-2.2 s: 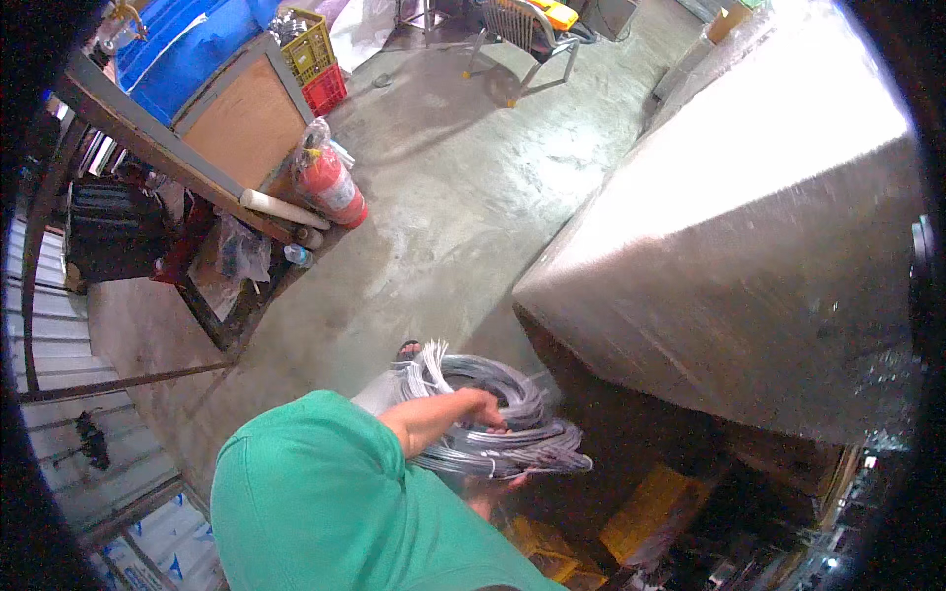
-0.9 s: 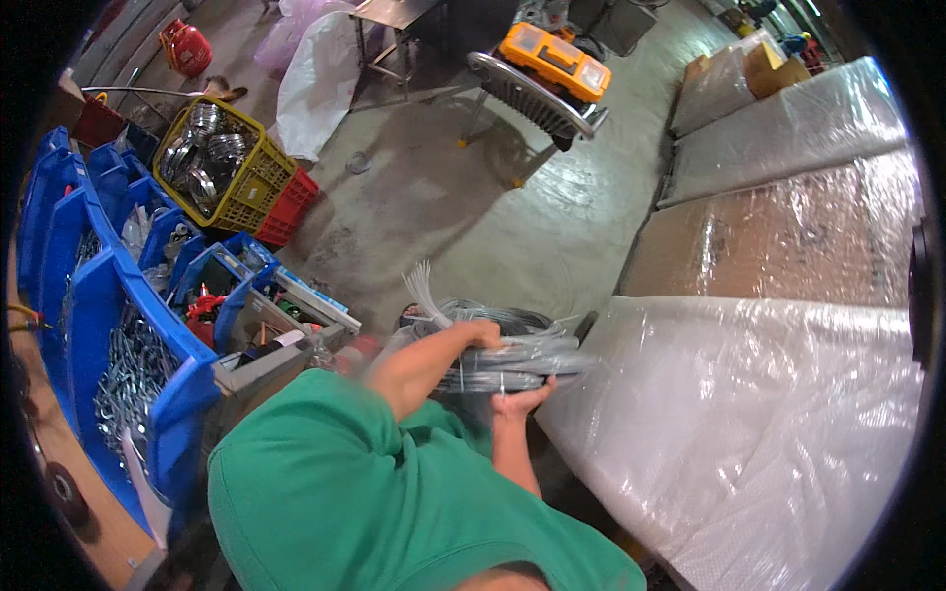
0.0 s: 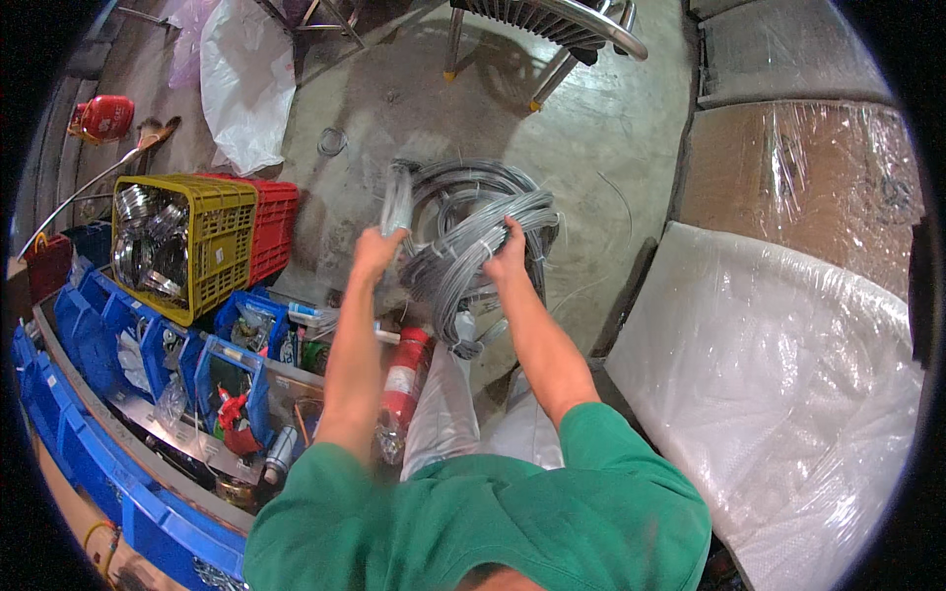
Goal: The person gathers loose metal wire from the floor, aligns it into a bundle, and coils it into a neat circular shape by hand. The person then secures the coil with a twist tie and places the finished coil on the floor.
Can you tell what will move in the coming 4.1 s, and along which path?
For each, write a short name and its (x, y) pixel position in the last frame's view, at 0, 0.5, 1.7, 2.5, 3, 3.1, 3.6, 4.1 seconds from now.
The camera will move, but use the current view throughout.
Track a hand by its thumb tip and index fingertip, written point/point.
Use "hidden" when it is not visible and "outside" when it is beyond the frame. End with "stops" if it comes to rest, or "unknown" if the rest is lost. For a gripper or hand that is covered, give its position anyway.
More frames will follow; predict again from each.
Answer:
long bundle of metal wires: (396, 210) (412, 230) (366, 213) (361, 167) (346, 164) (338, 152) (257, 151) (262, 106)
stack of coiled metal wire: (480, 244) (488, 227) (430, 233) stops
metal chair with orange toolbox: (544, 27) (544, 27) (487, 25) (578, 11) outside outside outside outside
left hand: (405, 232)/(398, 239) (427, 269)/(404, 260) (390, 229)/(364, 221) (374, 201)/(356, 198) (365, 160)/(361, 161) (354, 149)/(353, 152) (280, 117)/(272, 127) (303, 72)/(304, 79)
right hand: (510, 214)/(489, 213) (517, 270)/(514, 273) (575, 26)/(532, 43) outside/(679, 3) outside outside outside (255, 110)/(276, 109)

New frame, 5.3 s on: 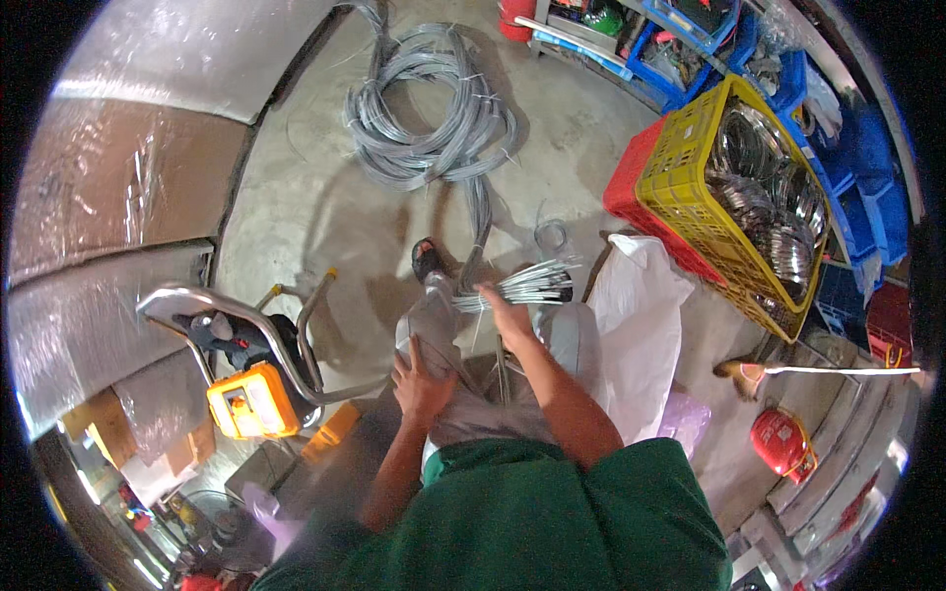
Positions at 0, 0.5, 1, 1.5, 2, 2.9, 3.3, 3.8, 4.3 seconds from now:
long bundle of metal wires: (495, 294) (449, 251) (388, 284) (381, 290) (414, 284) (529, 351) (485, 468) (414, 459) (504, 405)
stack of coiled metal wire: (426, 108) (426, 108) (426, 108) (428, 126) (443, 156) (456, 177) stops
left hand: (453, 373)/(411, 337) (448, 274)/(426, 252) (380, 283)/(374, 286) (372, 290)/(367, 288) (404, 286)/(396, 280) (513, 416)/(495, 384) outside (379, 587)/(308, 576) outside
right hand: (479, 288)/(483, 289) (421, 288)/(436, 265) (421, 136)/(431, 135) (410, 169)/(426, 148) (441, 252)/(454, 229) (478, 360)/(457, 358) (467, 390)/(451, 375) (408, 468)/(411, 457) (487, 389)/(484, 396)

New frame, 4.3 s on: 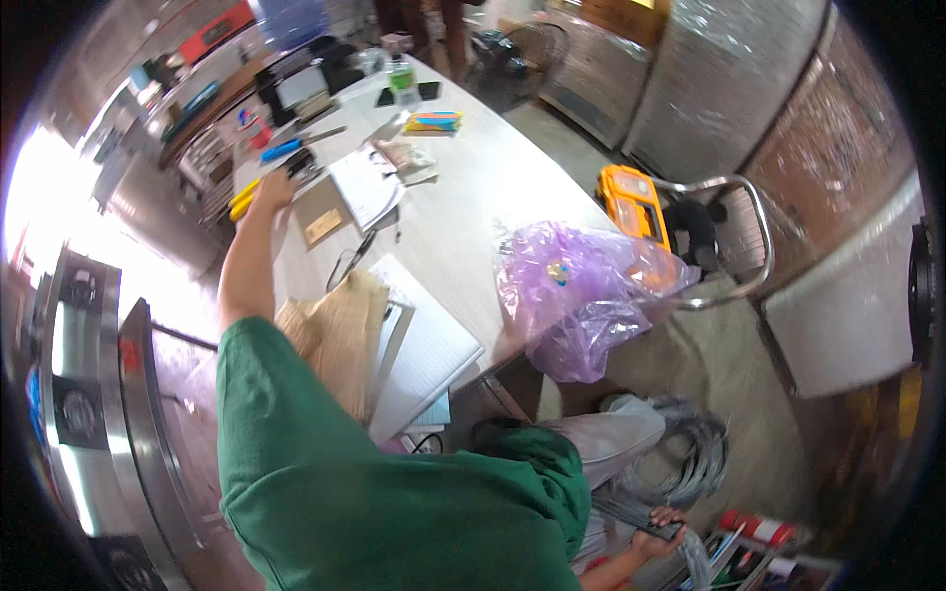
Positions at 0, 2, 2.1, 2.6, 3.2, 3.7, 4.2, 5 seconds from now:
long bundle of metal wires: (661, 527) (652, 564) (654, 563) (647, 562) (647, 555) (641, 563) (646, 554) (627, 565)
green-handled utility knife: (300, 177) (611, 558) (614, 559) outside outside outside outside outside
left hand: (293, 181)/(285, 179) (632, 555)/(631, 548) (632, 559)/(629, 550) (637, 565)/(645, 553) (640, 563)/(636, 538) (633, 568)/(632, 542) (639, 559)/(635, 538) (619, 563)/(623, 545)
right hand: (688, 525)/(677, 519) (624, 568)/(622, 552) (626, 565)/(624, 553) outside outside/(641, 587) outside/(642, 587) outside outside

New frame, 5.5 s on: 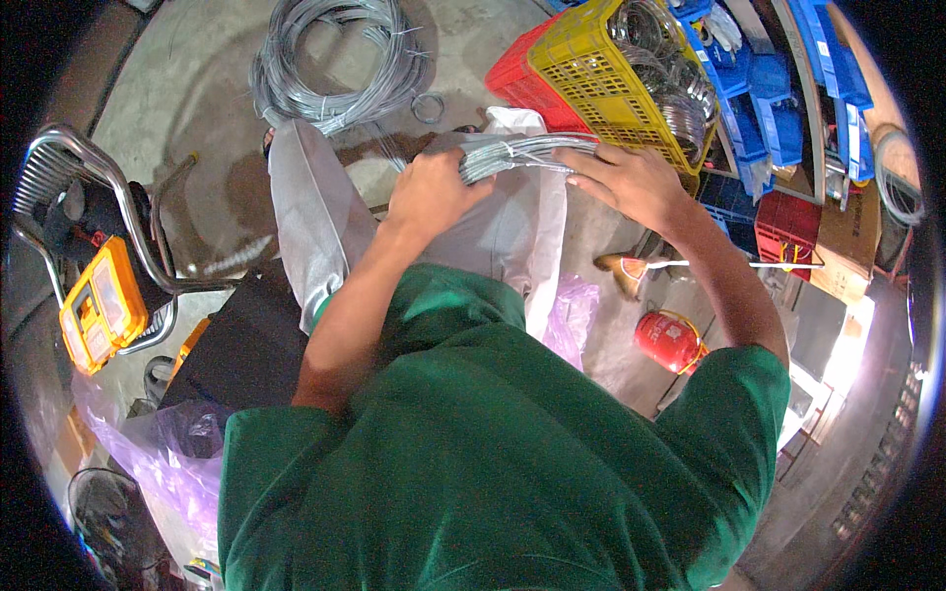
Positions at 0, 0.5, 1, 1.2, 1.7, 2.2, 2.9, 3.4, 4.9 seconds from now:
long bundle of metal wires: (497, 155) (481, 145) (495, 159) (493, 160) (501, 185) (523, 163) (345, 65) (198, 192) (505, 46)
green-handled utility knife: (573, 171) (727, 170) (569, 176) (572, 171) (580, 185) (652, 196) (454, 102) (422, 193) (556, 92)
left hand: (487, 182)/(458, 167) (476, 171)/(444, 163) (485, 187)/(455, 177) (485, 188)/(453, 179) (488, 211)/(460, 193) (483, 193)/(458, 181) unknown
right hand: (582, 187)/(562, 156) (711, 185)/(717, 142) (580, 193)/(570, 163) (579, 185)/(576, 155) (578, 192)/(585, 172) (652, 212)/(658, 192) (450, 119)/(432, 115) (418, 162)/(406, 169) (498, 62)/(518, 68)

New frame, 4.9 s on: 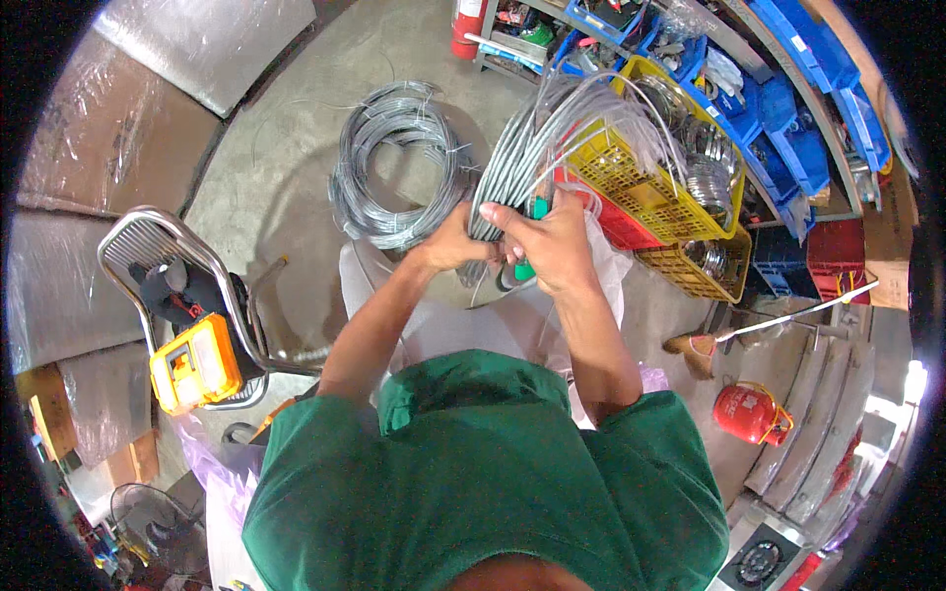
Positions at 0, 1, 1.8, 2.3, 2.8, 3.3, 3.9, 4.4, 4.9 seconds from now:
long bundle of metal wires: (503, 185) (435, 339) (401, 308) (394, 299) (393, 305) (383, 304) (307, 160) (349, 219) (394, 252)
green-handled utility knife: (535, 219) (521, 337) (446, 321) (445, 313) (442, 319) (460, 283) (450, 164) (357, 157) (394, 169)
left hand: (504, 255)/(513, 227) (400, 290)/(409, 297) (359, 289)/(384, 288) (362, 286)/(391, 284) (359, 286)/(383, 286) (325, 288)/(348, 285) (68, 150)/(107, 78) (302, 226)/(346, 194) (357, 257)/(379, 263)
right hand: (489, 207)/(506, 206) (495, 309)/(486, 298) (450, 334)/(453, 315) (448, 326)/(450, 309) (447, 331)/(450, 316) (445, 298)/(453, 282) (462, 228)/(393, 176) (358, 239)/(360, 203) (393, 214)/(399, 208)

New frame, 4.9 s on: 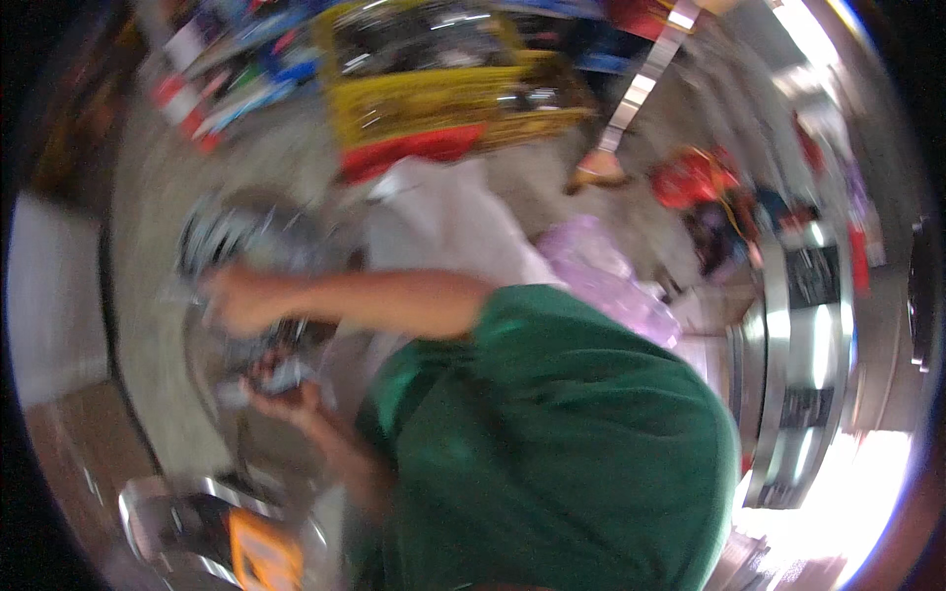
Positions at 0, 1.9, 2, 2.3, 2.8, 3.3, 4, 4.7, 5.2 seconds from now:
long bundle of metal wires: (259, 347) (295, 383) (294, 383) (294, 386) (299, 385) (299, 385) (246, 350) (237, 295) (238, 333)
green-handled utility knife: (200, 293) (337, 354) (337, 353) (338, 357) (343, 358) (347, 355) (294, 326) (201, 266) (233, 298)
left hand: (241, 378)/(260, 365) (265, 388)/(277, 371) (265, 388)/(277, 371) (265, 390)/(277, 375) (267, 392)/(278, 377) (266, 395)/(277, 381) (139, 394)/(153, 396) (179, 343)/(179, 326) (262, 372)/(286, 307)
right hand: (228, 324)/(232, 313) (347, 362)/(344, 349) (347, 362)/(345, 349) (349, 364)/(348, 351) (352, 365)/(352, 352) (361, 362)/(361, 347) (300, 310)/(283, 295) (224, 317)/(236, 312) (249, 347)/(251, 338)

